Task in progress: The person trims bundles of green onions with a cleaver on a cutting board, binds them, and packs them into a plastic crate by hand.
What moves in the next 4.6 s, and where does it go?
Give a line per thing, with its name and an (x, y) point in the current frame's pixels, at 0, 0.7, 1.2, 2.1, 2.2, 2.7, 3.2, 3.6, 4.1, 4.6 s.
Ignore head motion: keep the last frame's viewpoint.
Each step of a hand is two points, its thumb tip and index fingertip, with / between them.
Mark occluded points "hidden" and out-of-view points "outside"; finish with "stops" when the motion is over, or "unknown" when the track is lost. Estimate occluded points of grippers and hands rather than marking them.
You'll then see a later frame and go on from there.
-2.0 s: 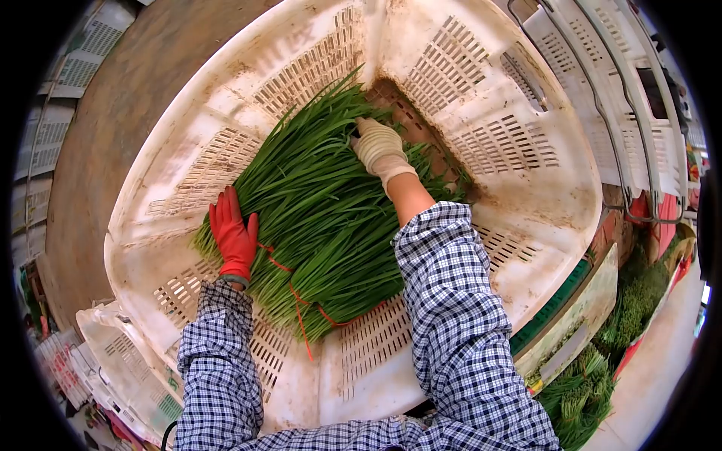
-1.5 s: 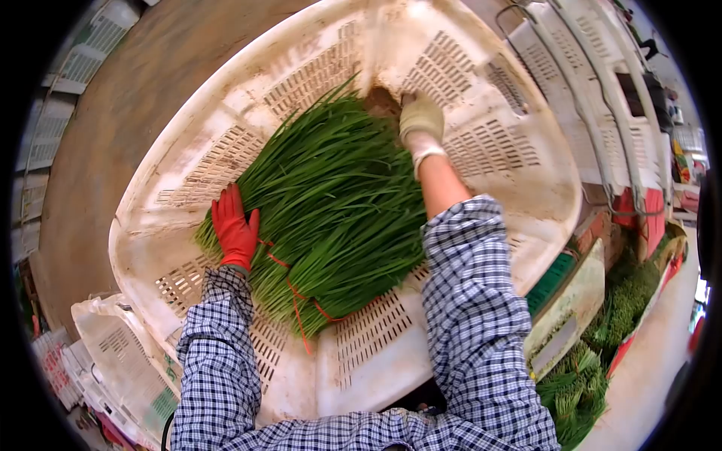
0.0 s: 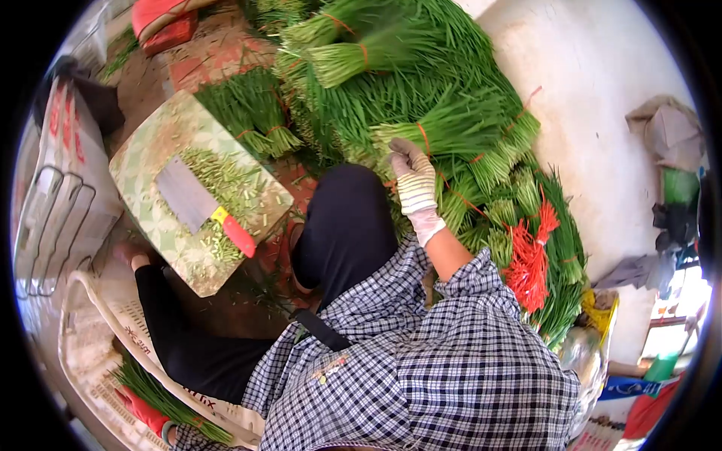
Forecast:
tied bundle of green onions: (449, 129) (440, 131) (436, 127) (166, 284) (168, 295) (178, 297) (183, 302) (181, 309) (182, 304) (186, 297)
left hand: (122, 389)/(114, 390) (171, 282)/(145, 264) (206, 277)/(182, 255) (205, 298)/(190, 271) (209, 306)/(192, 282) (226, 313)/(205, 292) (219, 325)/(206, 297) (224, 328)/(209, 298) unknown
right hand: (391, 157)/(390, 145) (425, 134)/(418, 144) (421, 124)/(417, 132) (237, 219)/(229, 169) (210, 196)/(197, 162) (180, 252)/(174, 239) (176, 255)/(159, 249) (183, 255)/(171, 238) (191, 246)/(184, 234) (172, 258)/(151, 245)

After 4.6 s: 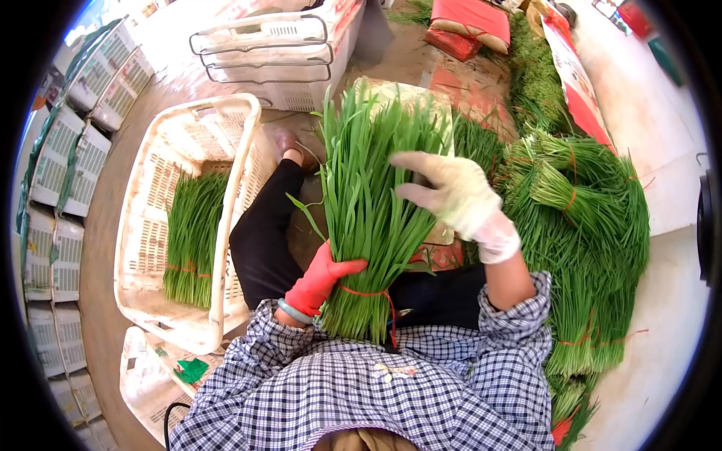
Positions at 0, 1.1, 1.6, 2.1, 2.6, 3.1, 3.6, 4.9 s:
tied bundle of green onions: (369, 220) (391, 192) (357, 209) (364, 230) (345, 238) (375, 251) (358, 240) hidden
left hand: (363, 265)/(367, 238) (326, 234)/(291, 200) (354, 271)/(356, 236) (348, 273)/(354, 257) (343, 274)/(350, 259) (342, 281)/(344, 263) (344, 275)/(343, 257) unknown
right hand: (405, 193)/(399, 168) (427, 227)/(405, 206) (366, 248)/(365, 227) (521, 175)/(513, 96) (401, 195)/(394, 170) (405, 172)/(410, 145) (464, 252)/(458, 194) (395, 231)/(397, 224)

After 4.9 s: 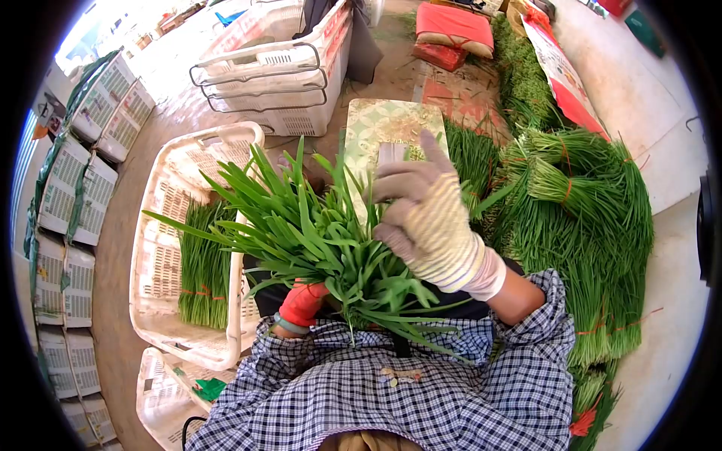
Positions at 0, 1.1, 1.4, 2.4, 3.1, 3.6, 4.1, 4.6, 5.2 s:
tied bundle of green onions: hidden hidden (335, 269) (361, 247) (336, 243) (359, 234) (350, 235) (323, 209) (348, 196)
right hand: (386, 230)/(386, 223) (457, 279)/(428, 246) (368, 271)/(371, 244) (465, 221)/(463, 194) (350, 242)/(341, 225) (359, 239)/(348, 174) (375, 241)/(354, 217) (421, 208)/(474, 139) (403, 174)/(405, 168)

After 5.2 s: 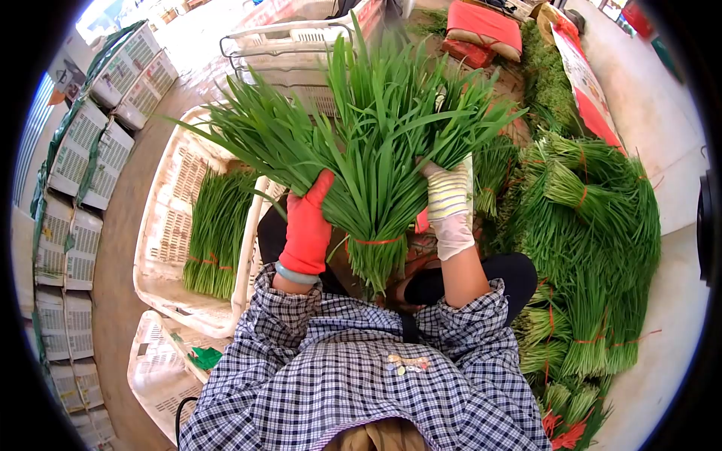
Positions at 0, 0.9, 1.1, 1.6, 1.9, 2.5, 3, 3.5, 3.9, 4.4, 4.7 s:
tied bundle of green onions: (375, 169) (376, 165) (368, 165) (371, 163) (370, 159) (367, 155) (416, 194) (429, 166) (373, 175) (345, 147) (336, 174)
cleaver with red handle: (422, 218) (422, 218) (422, 218) (422, 218) (422, 218) (422, 218) (422, 218) (422, 218) (422, 218) (430, 176) (445, 165)
left hand: (325, 174)/(324, 162) (363, 189)/(349, 167) (362, 189)/(344, 166) (368, 191)/(353, 167) (368, 190)/(349, 165) (358, 183)/(343, 160) (383, 186)/(414, 174) (358, 202)/(337, 122) (388, 176)/(352, 88) (380, 158)/(407, 101) (375, 189)/(393, 142)
right hand: (429, 156)/(431, 151) (415, 157)/(476, 130) (408, 168)/(405, 153) (398, 187)/(407, 170) (400, 186)/(411, 166) (429, 157)/(434, 151) (451, 211)/(454, 151) (431, 186)/(461, 87) (404, 158)/(424, 92) (423, 196)/(442, 173) (443, 192)/(451, 178)

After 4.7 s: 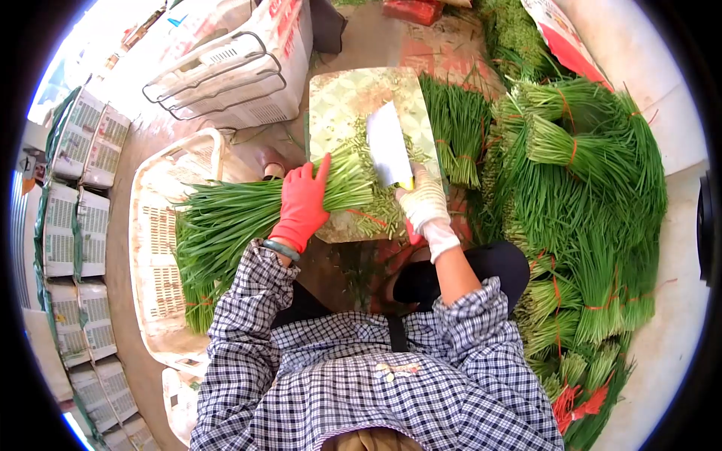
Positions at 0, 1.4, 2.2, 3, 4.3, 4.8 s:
tied bundle of green onions: (276, 206) (302, 202) (287, 210) (292, 201) (279, 202) (273, 206)
cleaver with red handle: (394, 161) (418, 171) (382, 167) (369, 187) (376, 197) (380, 200)
left hand: (324, 207)/(327, 151) (350, 210)/(357, 153) (340, 209)/(343, 164) (347, 214)/(339, 149) (351, 198)/(339, 160) (348, 197)/(341, 166)
right hand: (400, 191)/(408, 170) (409, 208)/(424, 175) (388, 216)/(398, 178) (378, 234)/(384, 202) (384, 236)/(391, 217) (389, 234)/(397, 232)

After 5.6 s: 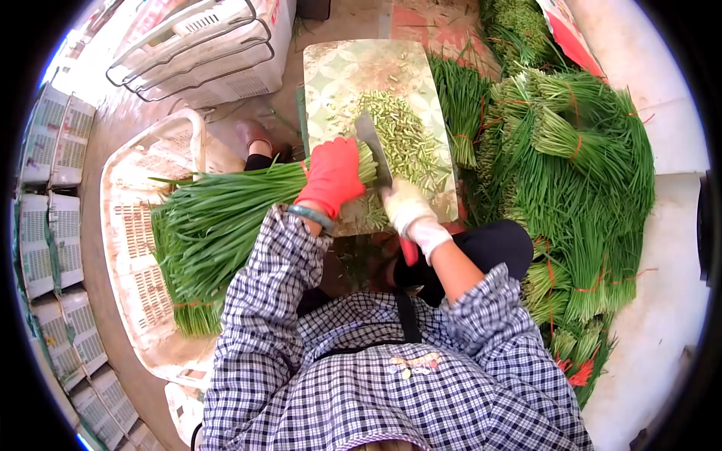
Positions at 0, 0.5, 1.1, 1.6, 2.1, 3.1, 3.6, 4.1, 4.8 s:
tied bundle of green onions: (262, 203) (285, 238) (363, 212) (268, 198) (243, 208) (277, 234) (339, 233) (311, 256) (280, 207)
cleaver with red handle: (380, 169) (382, 152) (375, 168) (367, 188) (367, 188) (367, 188) hidden hidden hidden
left hand: (357, 183)/(349, 154) (380, 256)/(429, 199) (283, 271)/(308, 227) (279, 214)/(300, 189) (256, 206)/(258, 182) (243, 261)/(288, 224) (209, 261)/(239, 197) (304, 240)/(239, 175) (321, 348)/(138, 212)
right hand: (381, 185)/(390, 189) (395, 185)/(387, 173) (439, 193)/(371, 163) (379, 304)/(360, 293) (366, 316)/(377, 296) (408, 215)/(345, 165) (382, 285)/(371, 138) (305, 277)/(317, 160) (347, 239)/(360, 133)

